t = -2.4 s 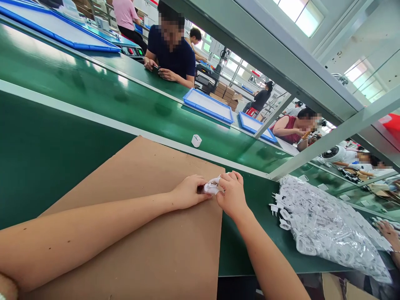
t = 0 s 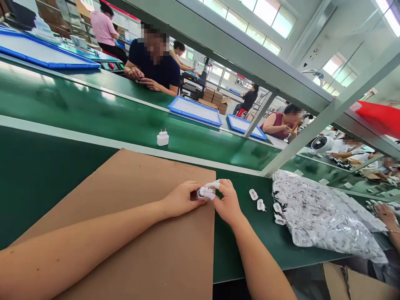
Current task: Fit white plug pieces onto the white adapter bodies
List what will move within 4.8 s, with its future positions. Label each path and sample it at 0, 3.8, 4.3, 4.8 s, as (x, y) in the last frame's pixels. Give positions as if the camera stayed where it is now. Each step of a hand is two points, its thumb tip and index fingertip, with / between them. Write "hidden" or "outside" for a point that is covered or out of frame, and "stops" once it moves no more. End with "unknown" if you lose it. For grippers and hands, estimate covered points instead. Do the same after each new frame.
white adapter body: (201, 194) hidden (142, 130) (142, 130)
white two-pin plug piece: (208, 192) hidden (141, 123) (141, 123)
white two-pin plug piece: (253, 194) (212, 181) (225, 180) (219, 190)
right hand: (210, 192)/(205, 188) (212, 190)/(213, 182) (226, 180)/(226, 175) (216, 193)/(215, 186)

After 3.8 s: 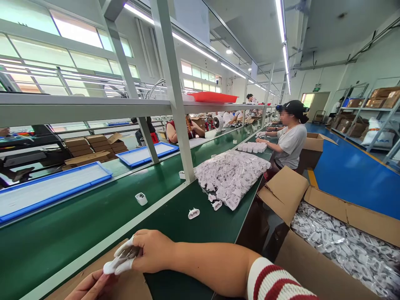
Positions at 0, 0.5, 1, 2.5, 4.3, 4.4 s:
white adapter body: (141, 199) (141, 199) (141, 199) (120, 286) hidden hidden
white two-pin plug piece: (113, 266) (116, 252) (122, 268) outside hidden hidden
white two-pin plug piece: (194, 213) (194, 213) (194, 213) (194, 213) (147, 236) (146, 235)
right hand: (125, 271)/(119, 263) (122, 250)/(128, 238) (128, 272)/(119, 267) (131, 273)/(110, 290) (148, 245)/(138, 243) (149, 244)/(138, 234)

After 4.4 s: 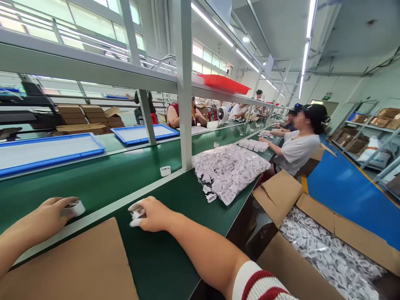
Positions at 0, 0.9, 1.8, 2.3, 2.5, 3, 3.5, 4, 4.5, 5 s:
white adapter body: (144, 178) outside outside outside outside outside outside outside hidden hidden
white adapter body: (165, 171) (165, 171) (165, 171) (165, 171) (165, 171) (165, 171) (165, 171) (165, 171) (165, 171) outside
white two-pin plug piece: (136, 217) (99, 251) (56, 274) outside outside outside outside hidden hidden hidden
right hand: (138, 226)/(128, 214) (123, 239)/(128, 226) (98, 250)/(105, 235) (96, 267)/(60, 284) (93, 270)/(69, 287) (106, 264)/(74, 286) (100, 265)/(96, 235) (207, 178)/(213, 171) (199, 178)/(203, 171) (182, 195)/(182, 194)

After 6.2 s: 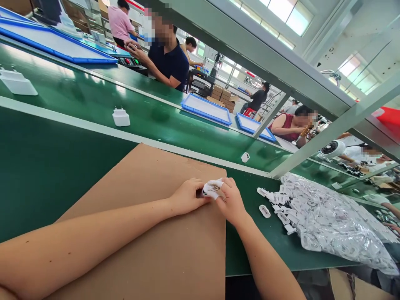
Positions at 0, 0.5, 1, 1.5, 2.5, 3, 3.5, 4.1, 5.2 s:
white adapter body: (206, 193) (196, 193) (211, 209) (208, 208) hidden hidden (106, 117) stops
white adapter body: (245, 157) (245, 157) (245, 157) (245, 157) (245, 157) (245, 157) (250, 168) (230, 193) (205, 190)
white two-pin plug piece: (211, 190) (199, 192) (218, 207) (214, 211) hidden hidden (104, 110) stops
white two-pin plug piece: (264, 212) (264, 212) (264, 212) (264, 212) (258, 207) (255, 186) (238, 183) (230, 187) (214, 187)
left hand: (212, 198)/(207, 198) (213, 199)/(207, 197) (211, 199)/(209, 196) (201, 196)/(208, 185) unknown
right hand: (215, 193)/(207, 187) (218, 194)/(208, 193) (216, 196)/(210, 192) (215, 195)/(210, 193) (260, 211)/(262, 195) (253, 191)/(254, 184) (235, 188)/(234, 182) (228, 184)/(228, 177) (222, 191)/(214, 189)

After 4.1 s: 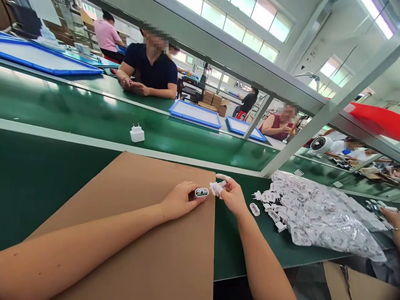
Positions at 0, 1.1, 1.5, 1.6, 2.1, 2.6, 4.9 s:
white adapter body: (201, 193) (182, 193) (181, 193) (180, 193) (176, 192) (194, 196) hidden
white two-pin plug piece: (216, 189) (198, 191) (199, 190) (198, 190) (197, 191) (201, 191) hidden
left hand: (204, 198)/(203, 194) (202, 199)/(197, 199) stops
right hand: (213, 186)/(214, 179) (208, 194)/(200, 193) (204, 190)/(200, 188) (206, 190)/(201, 187) (209, 193)/(202, 193) (206, 195)/(202, 193) unknown

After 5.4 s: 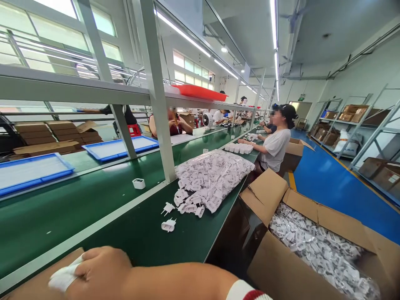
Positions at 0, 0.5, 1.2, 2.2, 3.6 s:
white adapter body: (139, 183) (139, 183) (139, 183) (98, 207) (147, 246)
white two-pin plug piece: (168, 225) (168, 225) (158, 221) (116, 238) (53, 293)
right hand: (58, 296)/(76, 288) (85, 263)/(76, 269) (155, 235)/(155, 223) (113, 233)/(110, 230) outside/(56, 278)

